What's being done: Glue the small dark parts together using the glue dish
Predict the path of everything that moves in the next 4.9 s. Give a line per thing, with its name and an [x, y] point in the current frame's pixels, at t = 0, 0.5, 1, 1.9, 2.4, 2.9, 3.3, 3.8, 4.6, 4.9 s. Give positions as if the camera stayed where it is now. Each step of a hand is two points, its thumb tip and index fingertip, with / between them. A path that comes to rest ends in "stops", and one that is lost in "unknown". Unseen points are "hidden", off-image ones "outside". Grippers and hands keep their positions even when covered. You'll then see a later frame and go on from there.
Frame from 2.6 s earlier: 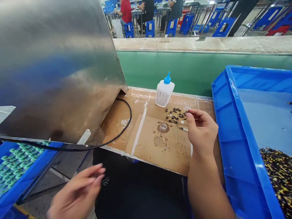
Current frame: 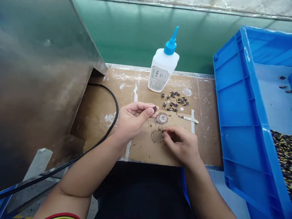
small dark round disc: [155, 109] [153, 107] [153, 107] [151, 105] [151, 105] [148, 102] [144, 99] stops
small black and gold figurine part: [162, 131] [159, 130] [159, 129] [187, 124] [181, 121] [174, 113] [163, 109] [166, 116] [168, 115] [166, 114]
left hand: [156, 110]/[153, 108] [156, 109]/[153, 108] [156, 108]/[153, 107] [153, 106]/[151, 105] [154, 106]/[150, 105] [150, 103]/[148, 103] [146, 99]/[145, 100] stops
right hand: [167, 132]/[164, 131] [163, 131]/[158, 130] [163, 132]/[159, 130] [188, 125]/[186, 124] [183, 123]/[182, 120] [179, 115]/[175, 111] [168, 109]/[166, 110] [172, 116]/[167, 117] [174, 114]/[170, 115] [171, 114]/[169, 115]

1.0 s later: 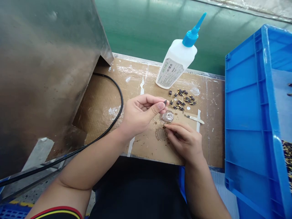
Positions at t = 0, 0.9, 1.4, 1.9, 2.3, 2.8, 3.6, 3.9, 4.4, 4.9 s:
small dark round disc: [165, 103] [163, 100] [163, 100] [160, 97] [156, 93] stops
small black and gold figurine part: [164, 127] [195, 123] [189, 120] [184, 111] [172, 106] [174, 114] [176, 113] [174, 112] [175, 112] [174, 109]
left hand: [170, 103]/[164, 103] [167, 101]/[162, 100] [167, 101]/[161, 100] [163, 98]/[159, 98] [159, 93]/[156, 94] stops
right hand: [168, 130]/[165, 128] [197, 125]/[194, 124] [191, 122]/[190, 120] [188, 114]/[184, 110] [178, 107]/[174, 108] [180, 114]/[175, 114] [183, 113]/[178, 113] [180, 112]/[177, 113] [181, 112]/[179, 113] [181, 110]/[176, 111]

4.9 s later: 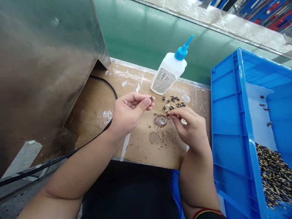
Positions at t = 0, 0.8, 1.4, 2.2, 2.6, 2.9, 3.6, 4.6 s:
small dark round disc: [151, 99] [154, 103] [160, 109] [162, 115] [163, 115] [163, 115] [164, 115] [162, 112]
small black and gold figurine part: [167, 114] [170, 115] [174, 115] [169, 117] [167, 118] [166, 118] [166, 118] hidden
left hand: [155, 99]/[150, 100] [157, 103]/[152, 105] [162, 109]/[157, 110] [164, 113]/[160, 115] [165, 116]/[162, 117] [165, 117]/[163, 117] [166, 116]/[164, 117] [160, 118]/[166, 112]
right hand: [173, 115]/[168, 116] [175, 115]/[175, 113] [173, 118]/[175, 115] [167, 120]/[173, 117] [167, 121]/[172, 118] [167, 121]/[172, 118] [169, 121]/[170, 117] [166, 118]/[162, 116]

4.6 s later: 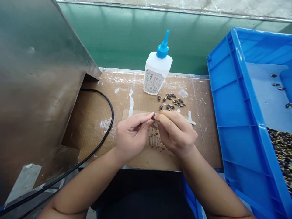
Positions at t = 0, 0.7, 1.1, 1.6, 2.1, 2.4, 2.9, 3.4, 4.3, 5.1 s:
left hand: [153, 122]/[157, 116] [154, 122]/[158, 118] [154, 123]/[158, 118] [154, 124]/[159, 119] [153, 122]/[156, 118] [151, 120]/[154, 119] [154, 122]/[156, 119] [156, 122]/[158, 118] [157, 124]/[163, 112] [159, 121]/[159, 115]
right hand: [159, 121]/[154, 120] [161, 123]/[154, 123] [161, 125]/[156, 122] [161, 126]/[156, 123] [159, 127]/[154, 124] [162, 121]/[159, 117] [160, 122]/[160, 124] [160, 122]/[158, 124] unknown

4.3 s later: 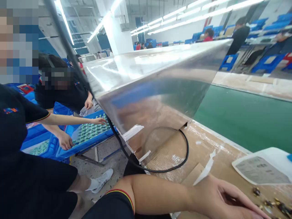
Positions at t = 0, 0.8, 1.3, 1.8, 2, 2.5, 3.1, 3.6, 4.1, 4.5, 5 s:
small dark round disc: hidden hidden hidden [257, 205] [257, 207] outside outside outside [256, 208] [255, 210] outside
small black and gold figurine part: hidden hidden [252, 218] [252, 210] [254, 215] outside [273, 217] outside [265, 215] outside outside
left hand: outside/[276, 218] outside/[257, 212] [248, 207]/[240, 213] [249, 202]/[244, 207] [254, 206]/[250, 210] outside [253, 210]/outside [257, 215]/outside [261, 217]/outside [248, 206]/[252, 214] [254, 218]/outside

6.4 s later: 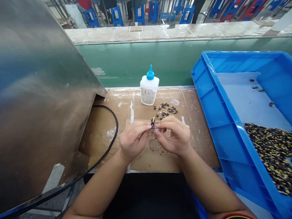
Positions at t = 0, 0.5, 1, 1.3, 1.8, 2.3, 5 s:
right hand: [155, 131]/[157, 128] [157, 128]/[157, 130] [153, 129]/[153, 128] [153, 127]/[152, 128] [153, 127]/[152, 129] [154, 127]/[153, 128] [223, 157]/[225, 156]

